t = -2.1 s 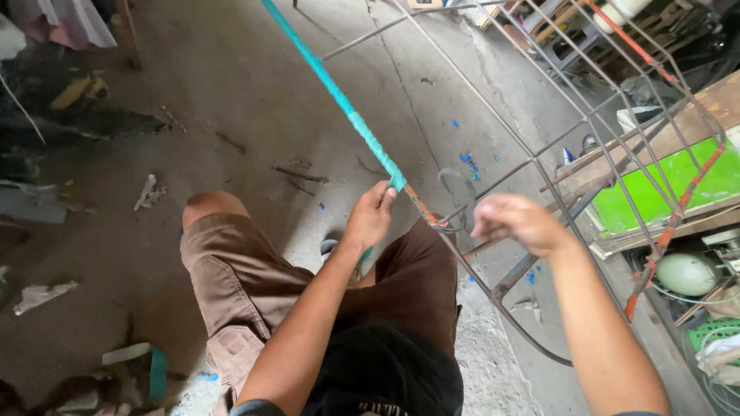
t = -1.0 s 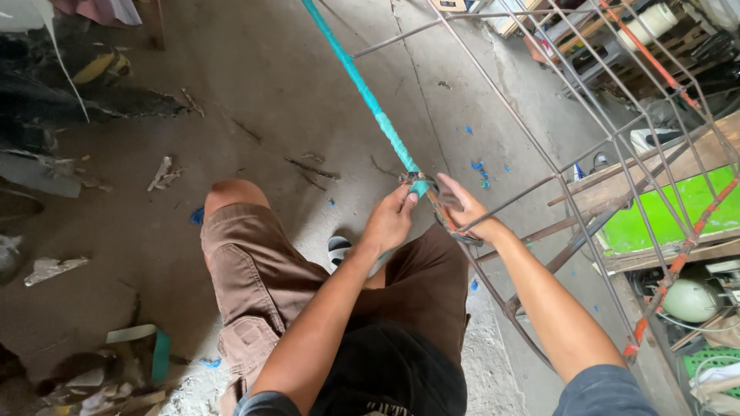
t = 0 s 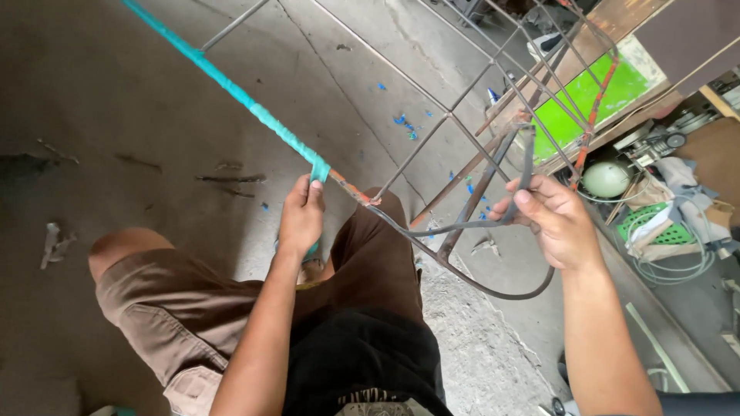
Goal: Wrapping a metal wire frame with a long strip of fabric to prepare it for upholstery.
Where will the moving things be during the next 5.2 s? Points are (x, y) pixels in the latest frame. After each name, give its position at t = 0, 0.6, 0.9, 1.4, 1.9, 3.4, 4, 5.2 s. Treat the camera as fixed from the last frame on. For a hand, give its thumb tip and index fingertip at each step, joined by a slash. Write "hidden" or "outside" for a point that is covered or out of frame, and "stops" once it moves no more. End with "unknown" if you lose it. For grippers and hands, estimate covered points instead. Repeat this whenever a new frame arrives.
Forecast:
metal wire frame: (450, 113) (450, 113) (450, 113) (451, 118) (444, 123) (456, 125) (420, 139) (422, 142)
teal fabric strip: (317, 168) (318, 168) (323, 172) (285, 210) (273, 208) (353, 170) (342, 173) (329, 195)
dark rubber strip: (491, 222) (503, 245) (503, 245) (450, 208) (463, 226) (444, 233) (429, 263) (420, 275)
left hand: (314, 185)/(328, 186) (313, 183)/(322, 192) (315, 191)/(330, 205) (323, 243)/(316, 252) (311, 243)/(311, 248) (378, 163)/(365, 168) (338, 184)/(345, 181) (330, 197)/(330, 197)
right hand: (517, 196)/(510, 188) (517, 365)/(519, 372) (450, 251)/(441, 226) (354, 184)/(345, 190) (366, 183)/(346, 174) (364, 177)/(350, 181) (355, 184)/(347, 190) (575, 229)/(564, 237)

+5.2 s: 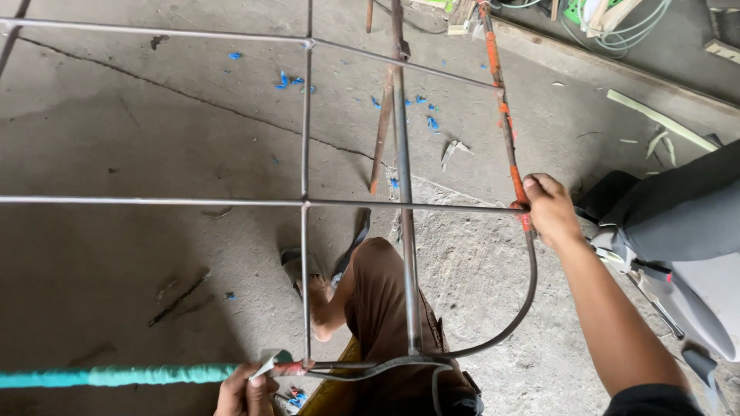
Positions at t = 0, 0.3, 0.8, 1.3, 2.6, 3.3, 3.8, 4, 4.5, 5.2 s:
teal fabric strip: (254, 369) (256, 370) (254, 372) (256, 372) (254, 369) (252, 373) (237, 374) (229, 379) (229, 373) (262, 362)
dark rubber strip: (405, 362) (405, 362) (405, 362) (405, 362) (405, 362) (405, 362) (405, 362) (405, 362) (403, 352) (394, 348)
left hand: (257, 375)/(258, 365) (250, 381)/(252, 373) (256, 377)/(263, 370) (256, 377)/(261, 370) (259, 381)/(265, 371) (255, 380)/(260, 373) (258, 382)/(260, 372) (255, 386)/(263, 373) (265, 373)/(243, 355) (263, 372)/(263, 383)
right hand: (528, 179)/(521, 191) (576, 133)/(573, 134) (512, 163)/(507, 180) (504, 166)/(513, 177) (507, 148)/(505, 170) (502, 81)/(491, 96) (506, 113)/(504, 118) (408, 298)/(391, 283) (275, 358)/(278, 362) (284, 368)/(279, 362)

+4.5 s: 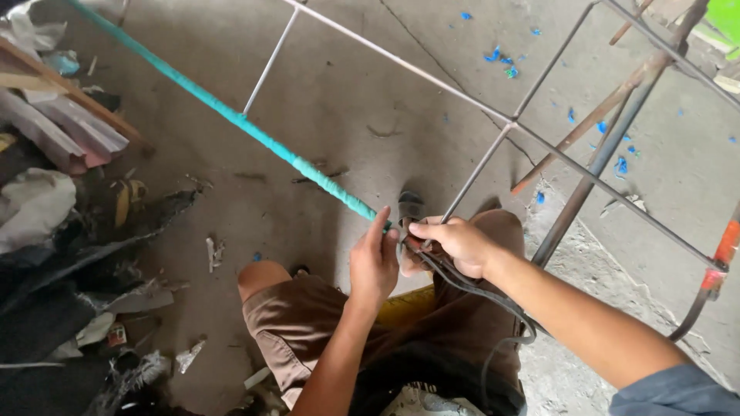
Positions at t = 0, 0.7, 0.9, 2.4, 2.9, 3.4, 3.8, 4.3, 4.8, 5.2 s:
metal wire frame: (512, 121) (510, 122) (510, 123) (512, 122) (310, 8) (388, 60) (505, 121) stops
teal fabric strip: (372, 215) (388, 229) (394, 235) (378, 218) (411, 206) (336, 205) (377, 215) (384, 240) (392, 222) (406, 222)
left hand: (393, 233)/(387, 210) (387, 235)/(378, 245) (400, 257)/(401, 264) (372, 239)/(367, 270) (423, 217)/(426, 192) (374, 236)/(361, 203) (384, 224)/(393, 228) (381, 272)/(388, 307) (362, 228)/(359, 224) (398, 233)/(400, 251)
right hand: (405, 229)/(402, 236) (403, 242)/(399, 238) (407, 244)/(408, 249) (411, 236)/(395, 232) (418, 224)/(411, 218) (397, 230)/(393, 220) (399, 235)/(391, 223) (399, 234)/(396, 239) (404, 229)/(407, 237) (410, 246)/(399, 236)

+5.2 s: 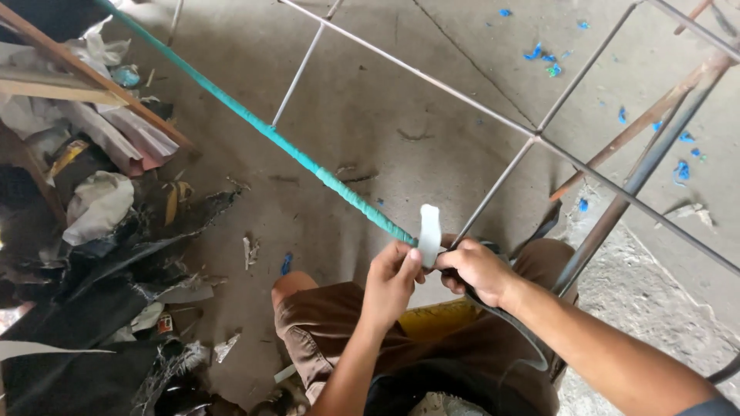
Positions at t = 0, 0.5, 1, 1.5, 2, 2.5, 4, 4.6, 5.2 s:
teal fabric strip: (425, 237) (416, 255) (413, 245) (428, 228) (417, 254) (417, 265) (417, 250) (424, 256) (433, 271)
dark rubber strip: (520, 328) (514, 325) (516, 327) (520, 331) (515, 335) hidden (524, 345) (533, 352) hidden
left hand: (416, 249)/(418, 266) (415, 281)/(410, 300) (408, 250)/(406, 245) (432, 245)/(428, 250) (412, 263)/(414, 261) (411, 289)/(424, 317) (425, 257)/(414, 238) (412, 249)/(425, 271) (440, 301)/(436, 335)
right hand: (429, 261)/(419, 250) (435, 255)/(430, 270) (430, 260)/(429, 260) (439, 264)/(433, 267) (443, 266)/(439, 277) (441, 281)/(446, 278) (430, 263)/(434, 275) (446, 259)/(437, 273) (446, 270)/(460, 296)

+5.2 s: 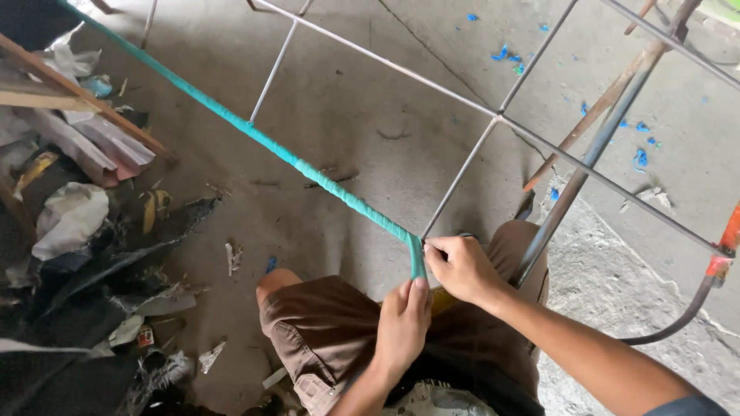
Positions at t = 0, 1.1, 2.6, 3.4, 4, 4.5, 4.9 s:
metal wire frame: (498, 116) (498, 110) (497, 112) (500, 110) (505, 108) (374, 70) (312, 87)
teal fabric strip: (413, 246) (408, 231) (412, 238) (412, 238) (391, 220) (332, 224) (292, 227)
left hand: (421, 274)/(419, 307) (420, 250)/(423, 234) (408, 247)/(404, 266) (426, 245)/(421, 256) (318, 194)/(331, 187) (285, 165)/(283, 166) (231, 169)/(233, 167)
right hand: (425, 245)/(439, 268) (431, 240)/(430, 261) (424, 251)/(417, 247) (424, 232)/(420, 257) (437, 247)/(445, 268) unknown

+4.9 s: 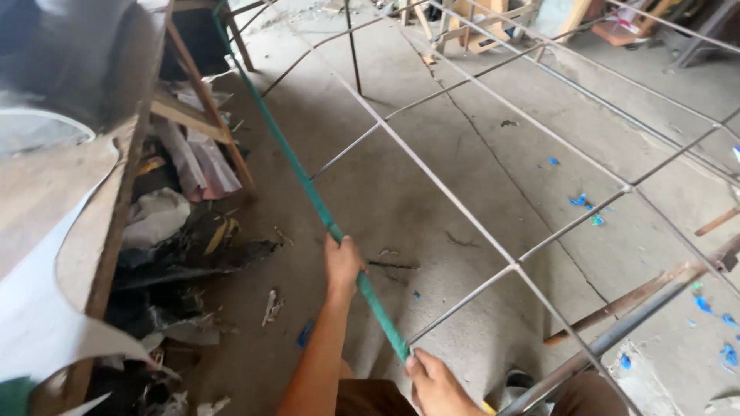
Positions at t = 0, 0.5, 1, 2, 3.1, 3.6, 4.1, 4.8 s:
metal wire frame: (451, 196) (509, 258) (508, 255) (377, 135) (454, 197) (454, 198) (474, 217) (516, 252)
teal fabric strip: (382, 314) (372, 306) (372, 303) (371, 294) (380, 314) (380, 312) (374, 306) (393, 321)
dark rubber strip: hidden outside outside (422, 378) (444, 406) (442, 405) (441, 405) outside
teal and grey fabric strip: hidden hidden hidden outside outside outside outside (389, 296)
left hand: (347, 240)/(349, 238) (347, 276)/(337, 280) (407, 389)/(410, 382) (400, 332)/(405, 340) outside outside unknown
right hand: (408, 358)/(406, 371) (402, 352)/(396, 364) (409, 353)/(408, 368) (407, 340)/(408, 347) (414, 356)/(405, 373) (416, 355)/(407, 370) (405, 345)/(400, 343) (413, 341)/(409, 352)

